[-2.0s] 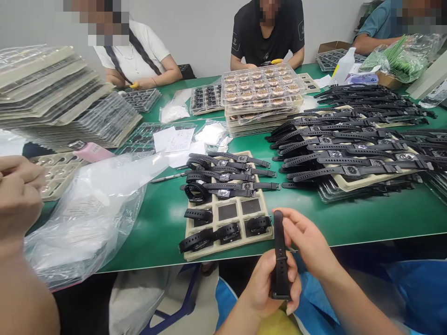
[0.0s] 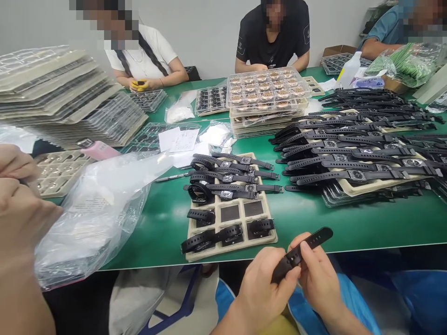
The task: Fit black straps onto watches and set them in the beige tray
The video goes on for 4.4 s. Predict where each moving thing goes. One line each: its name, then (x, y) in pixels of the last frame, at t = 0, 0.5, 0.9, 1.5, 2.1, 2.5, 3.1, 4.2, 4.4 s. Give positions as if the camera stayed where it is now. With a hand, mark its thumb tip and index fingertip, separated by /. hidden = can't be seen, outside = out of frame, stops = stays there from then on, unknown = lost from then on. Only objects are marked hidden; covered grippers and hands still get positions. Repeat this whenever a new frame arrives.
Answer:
black watch with strap: (289, 262) (293, 259) (290, 278) (281, 263) (288, 269) (287, 265) (280, 261) stops
left hand: (294, 270)/(295, 257) (291, 271)/(303, 267) (307, 290)/(303, 288) (305, 277)/(293, 256) (290, 268)/(292, 258) (288, 269)/(282, 254) (286, 267)/(278, 252) (283, 258)/(278, 244) (283, 260)/(281, 249)
right hand: (302, 243)/(292, 251) (304, 248)/(291, 248) (276, 252)/(302, 264) (284, 250)/(278, 234) (299, 257)/(277, 237) (299, 251)/(294, 258) (292, 259)/(283, 255) (291, 255)/(286, 255) (294, 256)/(289, 256)

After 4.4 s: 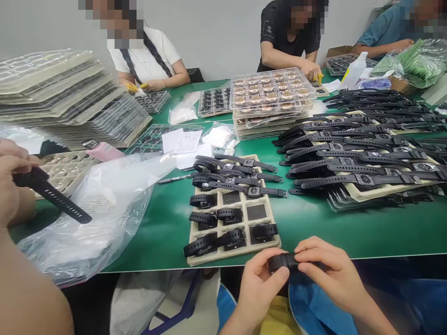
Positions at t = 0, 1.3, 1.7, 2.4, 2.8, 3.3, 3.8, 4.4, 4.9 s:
black watch with strap: (285, 264) (289, 277) (309, 294) (308, 300) (309, 309) (303, 307) (303, 299) (304, 294) (308, 305)
left hand: (288, 268)/(285, 255) (296, 288)/(289, 265) (309, 316)/(295, 304) (285, 300)/(286, 300) (283, 303)/(285, 301) (282, 300)/(282, 311) (280, 294)/(287, 306) (287, 299)/(290, 300) (277, 311)/(282, 309)
right hand: (299, 263)/(294, 264) (298, 282)/(289, 266) (308, 300)/(299, 292) (301, 309)/(286, 289) (304, 308)/(291, 298) (297, 321)/(282, 294) (301, 323)/(283, 269) (297, 320)/(287, 279) (302, 311)/(299, 305)

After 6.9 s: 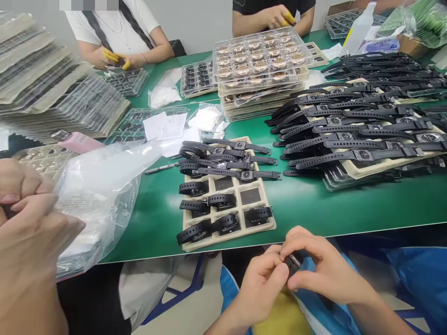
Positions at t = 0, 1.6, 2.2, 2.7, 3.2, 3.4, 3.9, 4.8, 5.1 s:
black watch with strap: (291, 265) (281, 269) (289, 261) (286, 275) (285, 277) (290, 277) (292, 260) (292, 271) (292, 271)
left hand: (287, 266)/(282, 288) (207, 199)/(200, 202) (286, 269)/(285, 255) (295, 288)/(294, 270) (288, 284)/(291, 271) (289, 288)/(291, 271) (288, 271)/(284, 258) stops
right hand: (282, 282)/(280, 261) (286, 270)/(276, 254) (301, 255)/(297, 246) (301, 292)/(289, 269) (299, 289)/(286, 263) (310, 290)/(293, 265) (308, 242)/(304, 237) (288, 230)/(294, 243) (286, 232)/(293, 246)

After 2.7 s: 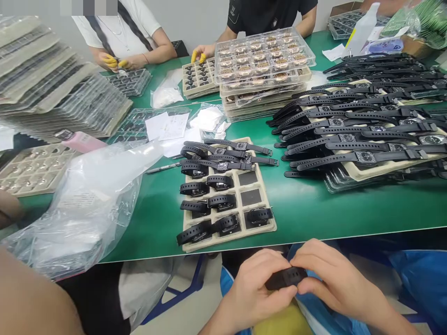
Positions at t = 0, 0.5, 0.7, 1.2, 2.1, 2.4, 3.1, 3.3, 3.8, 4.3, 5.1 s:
black watch with strap: (286, 278) (286, 281) (290, 280) (293, 263) (293, 274) (292, 274) (292, 276) (292, 277) (288, 275) stops
left hand: (296, 292)/(295, 273) (289, 287)/(292, 274) (289, 291)/(292, 274) (289, 274)/(285, 261) (291, 275)/(288, 263) (293, 274)/(285, 263) (289, 267)/(288, 260) (291, 269)/(283, 263) (289, 275)/(280, 263) (287, 264)/(284, 259) (292, 270)/(284, 261)
right hand: (302, 296)/(290, 272) (300, 293)/(286, 266) (311, 294)/(294, 268) (309, 244)/(305, 240) (289, 232)/(295, 246) (287, 235)/(294, 249) (289, 242)/(295, 256) (289, 244)/(293, 258) (291, 241)/(292, 255) (289, 233)/(291, 249) (301, 238)/(297, 248)

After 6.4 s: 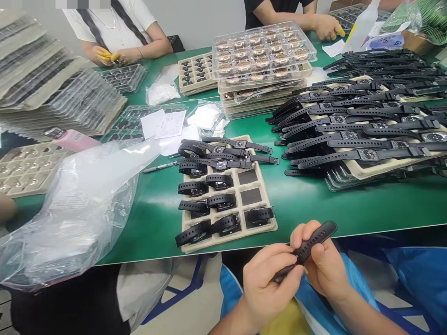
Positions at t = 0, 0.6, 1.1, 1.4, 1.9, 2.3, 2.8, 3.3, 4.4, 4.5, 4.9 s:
black watch with strap: (295, 262) (295, 251) (290, 269) (284, 260) (280, 260) (290, 257) (289, 257) (295, 256) (292, 257) stops
left hand: (298, 268)/(303, 263) (295, 259)/(300, 257) (305, 284)/(288, 240) (300, 282)/(278, 242) (288, 271)/(285, 246) (290, 269)/(286, 243) (290, 263)/(280, 243) (296, 266)/(290, 242) (295, 267)/(294, 253) (293, 265)/(292, 251) (294, 269)/(289, 249)
right hand: (319, 247)/(305, 243) (310, 244)/(302, 237) (270, 254)/(270, 252) (297, 234)/(287, 232) (291, 274)/(280, 271) (298, 263)/(286, 247) (301, 242)/(290, 235) (308, 250)/(305, 245) (307, 254)/(302, 254) (308, 251)/(303, 253) (303, 251)/(300, 255)

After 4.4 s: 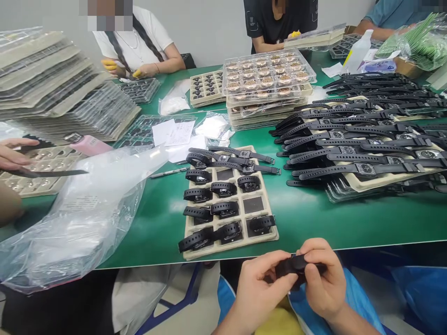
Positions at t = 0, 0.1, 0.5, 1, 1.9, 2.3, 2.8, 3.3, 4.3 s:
black watch with strap: (293, 267) (294, 266) (292, 267) (289, 265) (289, 266) (291, 268) (280, 270) (286, 270) (288, 282)
left hand: (296, 278)/(295, 263) (294, 275)/(293, 261) (296, 279)/(290, 259) (292, 272)/(287, 255) (286, 269)/(284, 256) (286, 271)/(284, 256) (283, 270)/(280, 254) (288, 277)/(284, 258) (299, 296)/(290, 274)
right hand: (308, 265)/(303, 264) (309, 261)/(305, 263) (304, 261)/(301, 265) (293, 259)/(293, 265) (293, 263)/(292, 265) (300, 265)/(289, 256) (290, 264)/(281, 266) (295, 268)/(289, 269) (304, 286)/(298, 281)

